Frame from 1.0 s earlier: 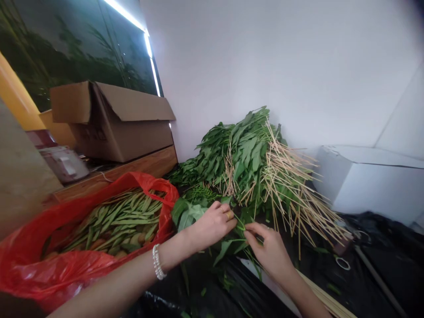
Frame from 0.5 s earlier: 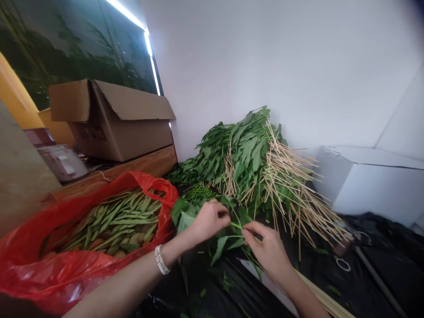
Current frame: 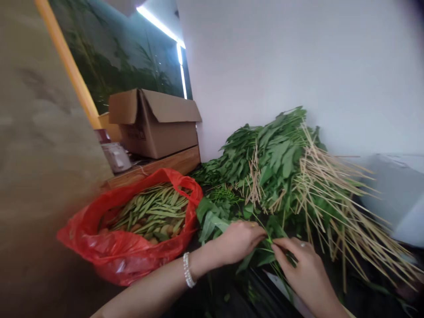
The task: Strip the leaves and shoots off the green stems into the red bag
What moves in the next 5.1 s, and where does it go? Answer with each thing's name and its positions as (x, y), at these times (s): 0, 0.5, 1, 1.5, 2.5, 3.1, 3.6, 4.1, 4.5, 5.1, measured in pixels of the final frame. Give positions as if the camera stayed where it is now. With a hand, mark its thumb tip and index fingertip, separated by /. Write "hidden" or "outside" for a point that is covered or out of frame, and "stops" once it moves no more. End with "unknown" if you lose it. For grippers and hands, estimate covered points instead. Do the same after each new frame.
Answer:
leafy green stem bunch: (268, 240) (268, 242) (267, 235) (269, 236) (262, 238) (263, 232) (264, 235) (268, 243) (263, 236) (266, 236)
left hand: (263, 238)/(266, 241) (267, 248)/(263, 247) (233, 195)/(233, 199) (263, 238)/(270, 234) (250, 238)/(247, 238) (229, 195)/(233, 202) (253, 217)/(256, 219) (256, 245)/(252, 242) (251, 233)/(251, 239) (255, 218)/(257, 221)
right hand: (274, 245)/(272, 245) (272, 248)/(271, 246) (276, 240)/(272, 238) (275, 240)/(269, 239) (275, 242)/(272, 235) (280, 238)/(275, 237) (278, 239)/(274, 228) (276, 241)/(273, 237) (270, 238)/(269, 250) (274, 237)/(273, 248)

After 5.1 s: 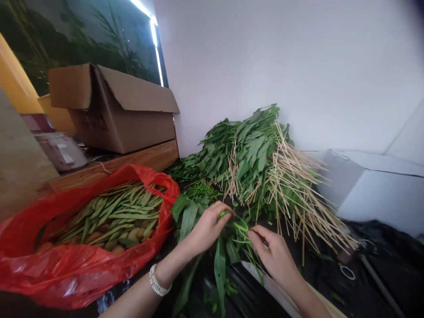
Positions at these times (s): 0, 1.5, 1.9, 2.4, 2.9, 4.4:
leafy green stem bunch: (241, 231) (242, 236) (244, 240) (244, 236) (240, 236) (256, 224)
left hand: (231, 215)/(233, 217) (239, 224)/(242, 224) (243, 245)/(237, 243) (241, 235)/(244, 240) (229, 212)/(228, 220) (221, 196)/(218, 182)
right hand: (248, 232)/(248, 242) (247, 234)/(249, 249) (245, 235)/(252, 254) (247, 232)/(250, 251) (252, 234)/(247, 243) (260, 226)/(261, 235)

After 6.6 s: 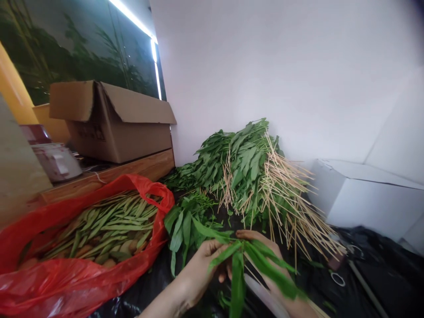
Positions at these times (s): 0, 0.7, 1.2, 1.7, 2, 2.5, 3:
leafy green stem bunch: (240, 245) (235, 251) (236, 234) (233, 243) (236, 244) (233, 244) (235, 247)
left hand: (234, 247)/(238, 263) (237, 253)/(241, 254) (222, 316)/outside (238, 286)/(248, 290) (232, 248)/(233, 249) (209, 225)/(213, 228) (229, 248)/(231, 247)
right hand: (243, 243)/(239, 238) (247, 249)/(235, 240) (243, 237)/(240, 239) (240, 243)/(240, 251) (237, 247)/(237, 258) (237, 247)/(237, 258) (236, 250)/(239, 262)

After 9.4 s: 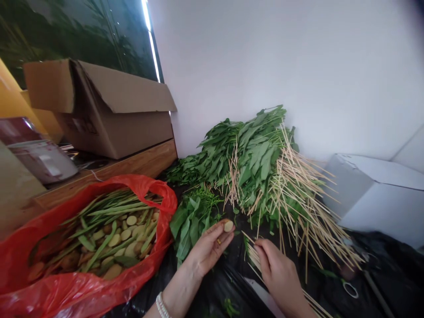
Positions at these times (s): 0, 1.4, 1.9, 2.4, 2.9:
left hand: (223, 226)/(226, 223) (242, 218)/(246, 218) (252, 230)/(250, 235) (224, 211)/(220, 200) (202, 205)/(211, 193)

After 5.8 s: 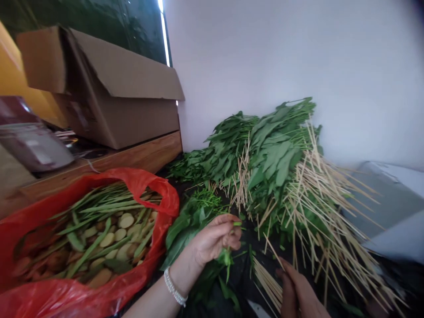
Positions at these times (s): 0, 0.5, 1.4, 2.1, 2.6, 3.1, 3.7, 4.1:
bamboo skewer: (276, 254) (266, 249) (266, 250) (265, 251) (267, 256) (276, 255) (266, 258) (266, 255)
leafy green shoot: (230, 240) (246, 239) (246, 243) (247, 246) (251, 251) (259, 269) stops
left hand: (233, 223)/(234, 221) (252, 228)/(251, 223) (254, 231)/(253, 228) (256, 233)/(253, 231) (261, 241)/(256, 239) (241, 215)/(243, 217) (238, 233)/(245, 226) (245, 227)/(250, 223)
right hand: (285, 278)/(283, 260) (281, 277)/(274, 256) (281, 276)/(272, 256) (276, 276)/(268, 259) (277, 278)/(269, 261) (285, 279)/(280, 265) (279, 280)/(272, 268) (280, 279)/(273, 265)

